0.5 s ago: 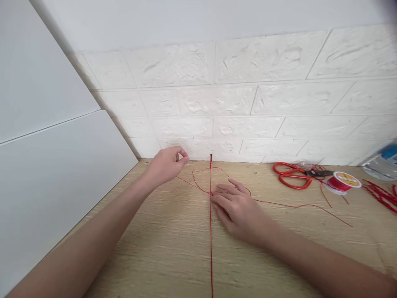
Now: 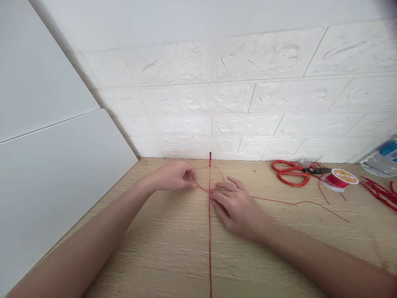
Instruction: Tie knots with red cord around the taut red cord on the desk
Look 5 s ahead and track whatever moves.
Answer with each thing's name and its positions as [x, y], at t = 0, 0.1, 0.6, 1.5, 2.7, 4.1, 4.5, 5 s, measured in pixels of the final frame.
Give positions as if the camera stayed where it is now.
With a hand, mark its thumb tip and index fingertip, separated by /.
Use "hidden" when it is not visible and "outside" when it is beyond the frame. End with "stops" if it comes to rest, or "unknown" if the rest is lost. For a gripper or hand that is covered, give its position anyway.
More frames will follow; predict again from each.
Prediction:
thin red knotting cord: [204, 189] [205, 189] [203, 186] [204, 186] [205, 185] [209, 185] [212, 186] [213, 186]
left hand: [196, 185]/[193, 184] [197, 187]/[194, 188] [189, 170]/[186, 172] [189, 168]/[189, 167] [183, 157]/[185, 158] [189, 165]/[190, 164] stops
right hand: [217, 204]/[209, 202] [217, 204]/[209, 202] [217, 204]/[209, 201] [217, 205]/[210, 203] [217, 204]/[210, 202] [227, 184]/[226, 186] [232, 177]/[231, 171] [227, 183]/[224, 179]

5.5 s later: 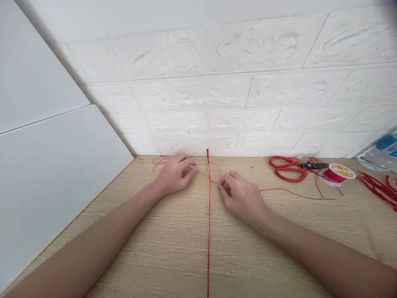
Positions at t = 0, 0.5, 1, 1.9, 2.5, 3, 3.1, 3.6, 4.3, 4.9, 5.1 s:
thin red knotting cord: [213, 181] [213, 182] [210, 178] [209, 169] [207, 168] [207, 166] stops
left hand: [195, 170]/[196, 167] [204, 177]/[206, 177] [191, 171]/[190, 173] [182, 165]/[184, 158] [203, 169]/[202, 170] [200, 167]/[199, 170] [201, 168]/[201, 168] [201, 167]/[201, 167] [202, 167]/[204, 164] [204, 165]/[203, 169] [204, 165]/[202, 170]
right hand: [223, 186]/[223, 189] [222, 186]/[223, 189] [223, 186]/[224, 189] [231, 175]/[230, 169] [213, 173]/[213, 173] [214, 168]/[214, 170] [213, 169]/[212, 168] [214, 166]/[214, 168] [212, 167]/[211, 166] [212, 165]/[212, 168] [213, 165]/[215, 170]

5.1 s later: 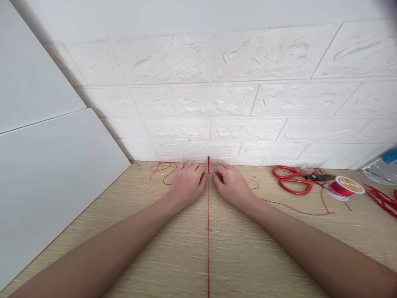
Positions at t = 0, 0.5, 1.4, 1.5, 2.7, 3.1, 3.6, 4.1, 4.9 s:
left hand: [205, 174]/[203, 179] [205, 175]/[202, 181] [204, 175]/[202, 183] [204, 175]/[202, 183] [211, 194]/[205, 201] [209, 192]/[204, 201] [208, 195]/[210, 198] [210, 196]/[213, 199] [215, 194]/[215, 199]
right hand: [215, 174]/[217, 180] [217, 175]/[219, 182] [217, 175]/[217, 181] [217, 175]/[217, 181] [211, 175]/[217, 189] [211, 181]/[217, 189] [209, 186]/[220, 198] [210, 184]/[223, 195] [208, 184]/[214, 194]

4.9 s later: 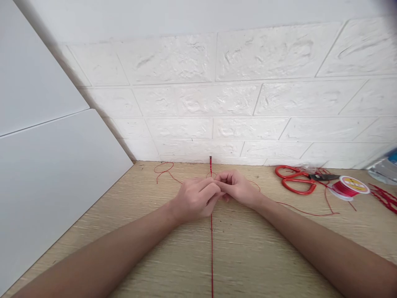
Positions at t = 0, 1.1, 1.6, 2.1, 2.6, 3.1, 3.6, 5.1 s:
thin red knotting cord: [213, 176] [217, 180] [227, 171] [215, 205] [222, 192] [218, 184] [217, 182] [220, 206]
left hand: [218, 194]/[217, 198] [205, 174]/[209, 172] [203, 174]/[207, 173] [199, 176]/[208, 183] [196, 174]/[205, 177] [199, 173]/[205, 176] [201, 174]/[207, 177] [206, 178]/[210, 179]
right hand: [210, 184]/[217, 193] [223, 159]/[234, 177] [306, 137]/[332, 176] unknown

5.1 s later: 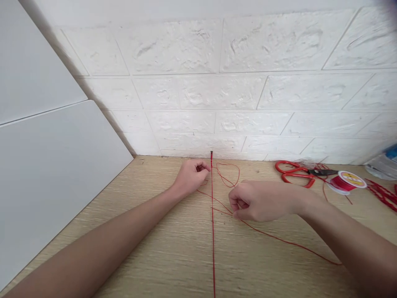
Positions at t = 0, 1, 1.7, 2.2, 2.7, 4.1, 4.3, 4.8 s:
thin red knotting cord: [220, 199] [210, 190] [211, 192] [211, 195] [211, 189] [207, 192] stops
left hand: [207, 172]/[211, 173] [205, 179]/[214, 172] [209, 184]/[211, 185] [210, 191]/[208, 191] [205, 162]/[201, 165] [190, 193]/[188, 186] [194, 195]/[191, 195] [181, 176]/[175, 176]
right hand: [243, 214]/[246, 217] [216, 198]/[214, 195] [222, 203]/[225, 204] [222, 202]/[225, 202] [221, 202]/[221, 204] [223, 202]/[224, 204] stops

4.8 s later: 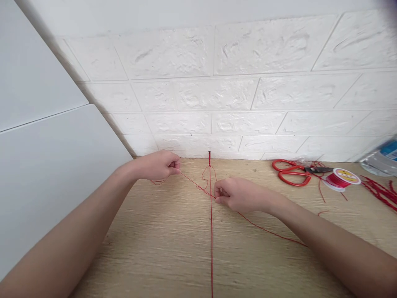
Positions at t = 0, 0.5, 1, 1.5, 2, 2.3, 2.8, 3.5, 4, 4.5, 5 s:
thin red knotting cord: [205, 190] [205, 190] [205, 187] [205, 188] [211, 192] [212, 192] [212, 192] [212, 192] [212, 185] [211, 171] [210, 168]
left hand: [179, 175]/[174, 176] [172, 178]/[167, 177] [188, 184]/[185, 183] [184, 186]/[181, 186] [181, 188]/[178, 186] [181, 188]/[178, 186] [182, 188]/[178, 187] [193, 191]/[191, 184] [194, 185]/[189, 185] [180, 172]/[177, 173] [188, 164]/[190, 158]
right hand: [221, 200]/[223, 202] [221, 200]/[220, 199] [219, 200]/[219, 196] [221, 201]/[223, 197] [240, 211]/[244, 204] [226, 203]/[228, 205] [235, 214]/[239, 211] [224, 197]/[231, 195] [236, 191]/[235, 193] [245, 176]/[248, 178] [230, 156]/[230, 154]

